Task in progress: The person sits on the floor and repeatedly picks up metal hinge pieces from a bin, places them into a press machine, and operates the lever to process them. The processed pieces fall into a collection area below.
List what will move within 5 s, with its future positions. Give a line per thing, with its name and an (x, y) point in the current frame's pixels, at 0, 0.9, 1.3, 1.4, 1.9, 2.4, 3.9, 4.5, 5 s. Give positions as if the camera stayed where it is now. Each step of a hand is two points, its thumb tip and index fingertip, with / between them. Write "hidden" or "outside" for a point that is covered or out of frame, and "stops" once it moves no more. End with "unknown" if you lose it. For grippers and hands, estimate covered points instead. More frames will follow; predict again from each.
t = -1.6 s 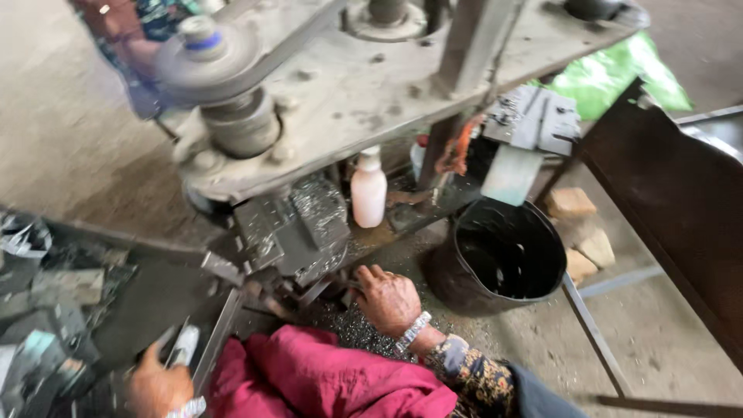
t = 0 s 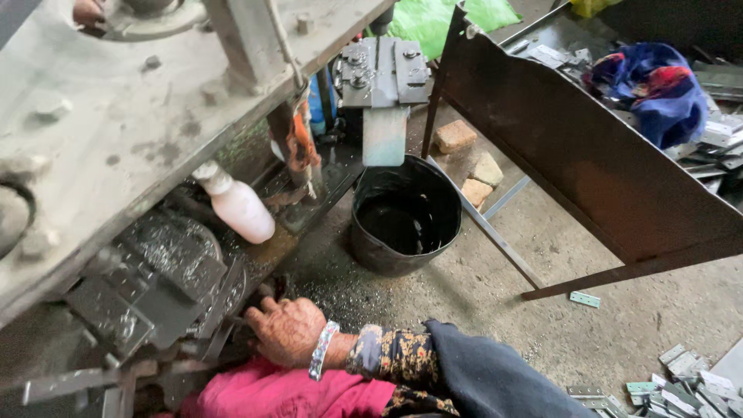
metal press lever: (230, 325) (263, 298) (291, 298) (286, 296) (282, 287) (295, 301) (266, 303) (309, 296) (299, 296)
steel hinge: hidden hidden hidden hidden hidden hidden (203, 277) (185, 261) (186, 260)
left hand: (116, 382)/(95, 364) (201, 277)/(173, 274) (194, 273)/(167, 268) (193, 273)/(167, 268) (181, 264)/(165, 256) (168, 256)/(159, 244) (222, 293)/(211, 295) (212, 268)/(194, 271) (208, 271)/(196, 267)
right hand: (255, 344)/(255, 315) (281, 315)/(284, 283) (305, 311)/(319, 294) (305, 303)/(317, 283) (307, 301)/(317, 279) (301, 308)/(310, 285) (281, 291)/(279, 266) (319, 305)/(325, 286) (308, 303)/(321, 287)

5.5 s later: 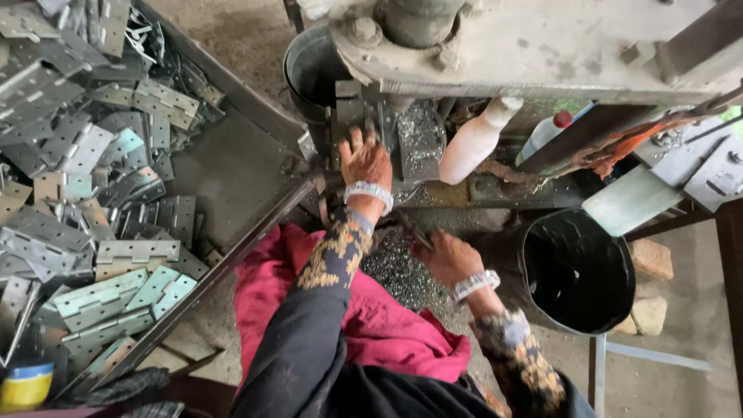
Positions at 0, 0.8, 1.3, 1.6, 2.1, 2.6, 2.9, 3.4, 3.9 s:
metal press lever: (416, 232) (417, 249) (408, 249) (408, 249) (408, 249) (408, 249) (418, 250) (417, 247) (419, 240)
steel hinge: (378, 122) (368, 139) hidden hidden hidden hidden hidden hidden hidden
steel hinge: hidden hidden (148, 201) (154, 209) (171, 196) (211, 180) (244, 189) (283, 177) (382, 171)
left hand: (382, 154)/(377, 150) (382, 174)/(377, 156) (184, 215)/(175, 216) (192, 220)/(177, 209) (199, 206)/(188, 196) (227, 184)/(230, 186) (246, 187)/(250, 189) (267, 187)/(268, 178) (404, 193)/(378, 175)
right hand: (420, 257)/(436, 253) (429, 268)/(438, 254) (425, 240)/(441, 229) (428, 240)/(442, 223) (430, 243)/(445, 225) (430, 245)/(439, 229) (431, 255)/(442, 237) (424, 257)/(439, 237) (413, 259)/(433, 236)

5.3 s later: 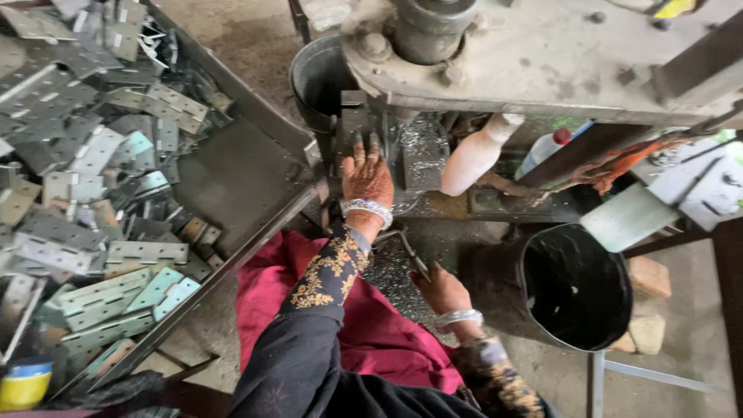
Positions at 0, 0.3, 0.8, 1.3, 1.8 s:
metal press lever: (416, 259) (413, 264) (416, 239) (415, 238) (415, 258)
steel hinge: hidden hidden (391, 200) (390, 175) (381, 151)
left hand: (380, 164)/(377, 153) (380, 160)/(376, 148) (380, 211)/(382, 198) (397, 196)/(379, 174) (395, 179)/(385, 180)
right hand: (410, 271)/(430, 267) (416, 273)/(433, 259) (423, 239)/(438, 221) (423, 253)/(438, 231) (412, 271)/(428, 267)

